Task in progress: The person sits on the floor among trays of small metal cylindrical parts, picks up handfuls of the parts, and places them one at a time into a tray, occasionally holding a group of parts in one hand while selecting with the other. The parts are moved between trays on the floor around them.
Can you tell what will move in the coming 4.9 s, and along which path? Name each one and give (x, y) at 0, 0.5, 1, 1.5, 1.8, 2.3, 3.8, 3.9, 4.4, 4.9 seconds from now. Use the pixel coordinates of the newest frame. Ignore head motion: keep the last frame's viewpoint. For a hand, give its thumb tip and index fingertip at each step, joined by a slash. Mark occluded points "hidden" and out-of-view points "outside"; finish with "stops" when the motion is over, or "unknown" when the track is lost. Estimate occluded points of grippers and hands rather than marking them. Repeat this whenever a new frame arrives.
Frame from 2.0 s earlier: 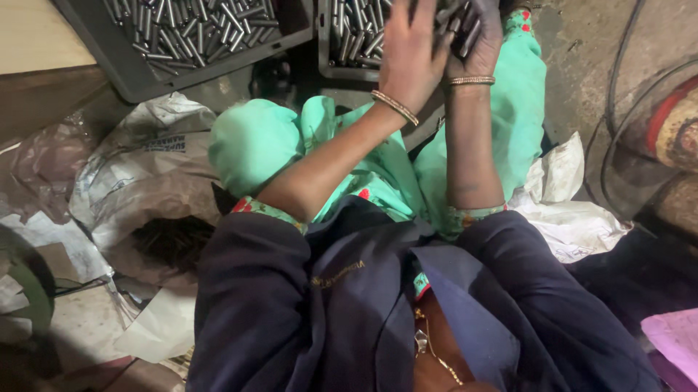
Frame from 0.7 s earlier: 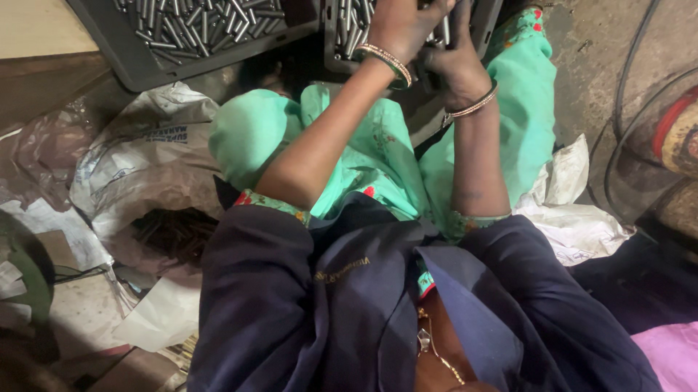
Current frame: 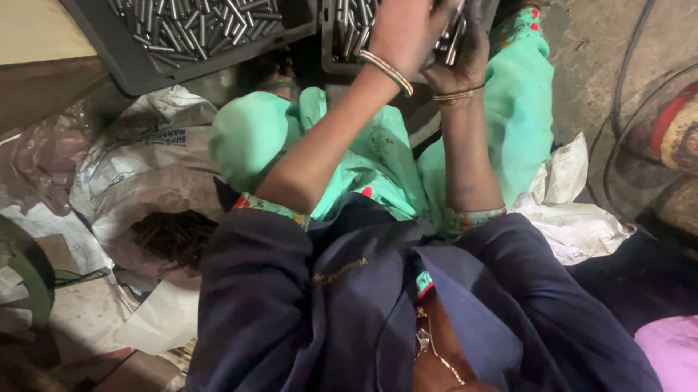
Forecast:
bunch of hollow steel cylinders: (452, 33) (484, 9) (480, 7) (460, 33) (484, 76) (491, 166) (662, 255) (669, 305) outside outside
right hand: (472, 7)/outside (472, 4)/outside (434, 10)/outside (426, 35)/outside (448, 66)/(540, 48) (457, 154)/(546, 150) (635, 208)/(684, 253) (644, 261)/outside outside outside

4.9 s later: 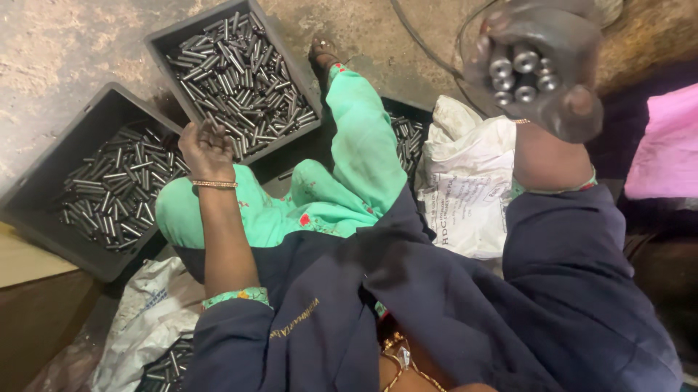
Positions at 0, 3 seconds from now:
left hand: (189, 121)/(204, 120) (75, 190)/(93, 180)
right hand: (540, 78)/(509, 24) (306, 181)/(307, 179)

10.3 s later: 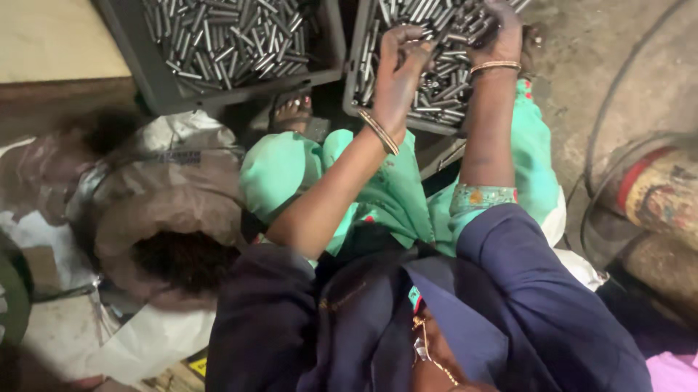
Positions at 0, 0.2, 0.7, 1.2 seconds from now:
bunch of hollow steel cylinders: (480, 26) (485, 35) (498, 59) (509, 73)
left hand: (426, 44)/(420, 31) (437, 44)/(431, 34) (437, 20)/(475, 17) (452, 25)/(499, 7)

